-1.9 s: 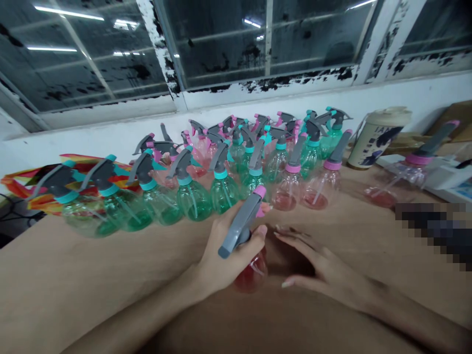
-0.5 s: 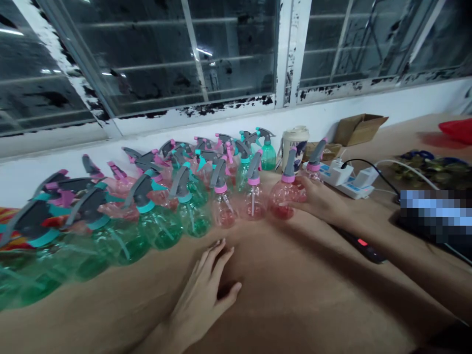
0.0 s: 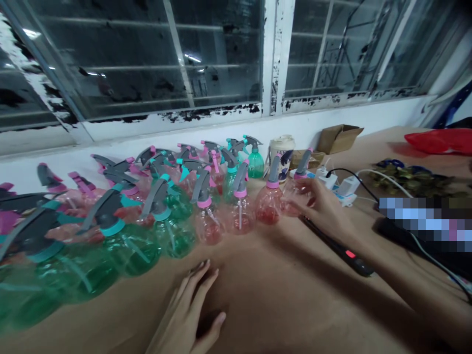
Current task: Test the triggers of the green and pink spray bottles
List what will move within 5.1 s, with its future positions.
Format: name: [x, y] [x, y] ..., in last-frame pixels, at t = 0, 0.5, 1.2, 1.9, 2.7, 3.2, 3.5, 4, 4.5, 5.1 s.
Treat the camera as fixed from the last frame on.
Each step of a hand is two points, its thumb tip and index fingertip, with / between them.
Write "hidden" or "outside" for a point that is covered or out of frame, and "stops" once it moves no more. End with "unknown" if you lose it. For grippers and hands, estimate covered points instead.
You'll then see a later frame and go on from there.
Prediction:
pink spray bottle with grey trigger head: [298, 189] [296, 190] [201, 302] [115, 349] outside outside outside outside outside outside
left hand: [214, 310]/[214, 271] [214, 310]/[214, 271] [185, 344]/[173, 270] [100, 344]/[121, 297] [111, 334]/[117, 321] unknown
right hand: [290, 200]/[295, 184] [293, 177]/[293, 180] [176, 323]/[194, 297] outside/[102, 346] [205, 315]/[194, 286] [206, 310]/[196, 285] [206, 309]/[195, 287] stops

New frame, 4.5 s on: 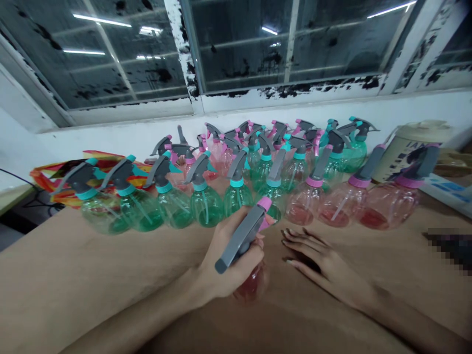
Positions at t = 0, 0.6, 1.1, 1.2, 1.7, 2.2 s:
left hand: [256, 244]/[266, 235] [260, 238]/[270, 222] [259, 240]/[271, 222] [259, 240]/[270, 222] [262, 237]/[271, 229] [260, 236]/[269, 222]

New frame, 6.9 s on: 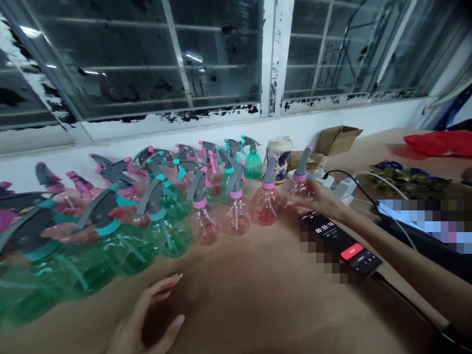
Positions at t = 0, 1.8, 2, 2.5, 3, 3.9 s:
left hand: [174, 313]/[173, 282] outside outside outside outside/[37, 315] [63, 329]/[68, 330]

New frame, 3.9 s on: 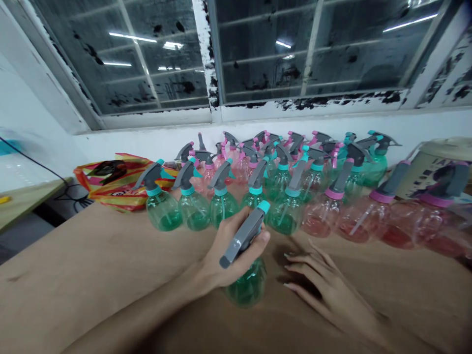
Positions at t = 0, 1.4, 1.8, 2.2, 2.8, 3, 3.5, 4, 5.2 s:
left hand: [267, 234]/[263, 237] [267, 248]/[270, 226] [261, 236]/[262, 236] [264, 239]/[264, 216] [263, 241]/[266, 220] [262, 240]/[265, 227] [261, 236]/[264, 224] [262, 235]/[261, 217] unknown
right hand: [295, 289]/[287, 272] [294, 285]/[284, 258] stops

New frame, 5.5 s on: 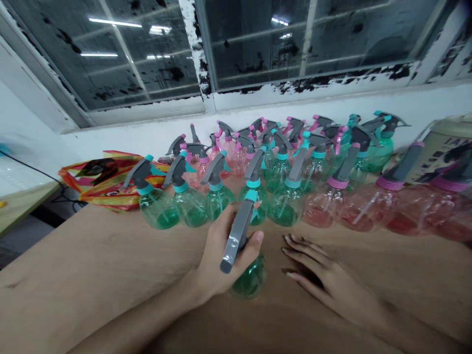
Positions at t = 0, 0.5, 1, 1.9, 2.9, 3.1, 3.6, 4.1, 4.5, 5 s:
green spray bottle with grey trigger head: [246, 260] [247, 259] [245, 262] [246, 259] [100, 263] [97, 240] [107, 225] [116, 213] [115, 204] [115, 204]
green spray bottle with grey trigger head: [153, 201] [153, 201] [153, 201] [153, 201] [153, 201] [153, 201] [152, 211] [137, 242] [174, 274] [253, 291]
left hand: [260, 234]/[257, 208] [260, 235]/[263, 213] [262, 239]/[264, 223] [273, 250]/[268, 211] [106, 253]/[111, 242] [99, 231]/[102, 224] unknown
right hand: [296, 277]/[283, 252] [296, 277]/[283, 251] [295, 277]/[282, 251] [294, 276]/[283, 250] [202, 251]/[202, 237] [146, 224]/[156, 203] [133, 208]/[155, 191] [115, 245]/[146, 218] [152, 287]/[185, 251] [240, 324]/[252, 263]

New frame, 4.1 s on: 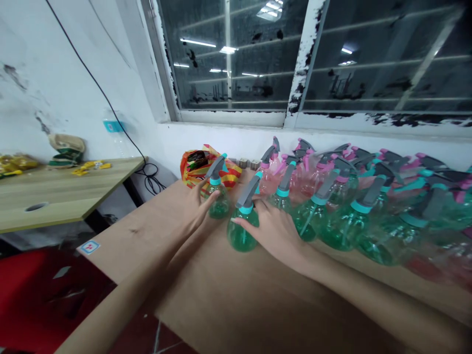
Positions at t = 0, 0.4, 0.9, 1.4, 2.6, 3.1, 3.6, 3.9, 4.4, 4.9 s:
green spray bottle with grey trigger head: [244, 221] [293, 260] [404, 308] [408, 290] [404, 280] [404, 279] [406, 279] [405, 279] [410, 279] [410, 278]
left hand: [215, 191]/[208, 182] [266, 251]/[259, 221] outside/[452, 256] [444, 272]/[451, 251] [433, 263]/[435, 249] [439, 269]/[442, 245] [438, 268]/[440, 245] [440, 266]/[440, 249] [444, 263]/[440, 246] [442, 262]/[444, 244]
right hand: [237, 219]/[251, 204] [291, 265]/[302, 244] [403, 336]/[391, 280] [428, 319]/[404, 277] [429, 313]/[404, 281] [430, 314]/[404, 282] stops

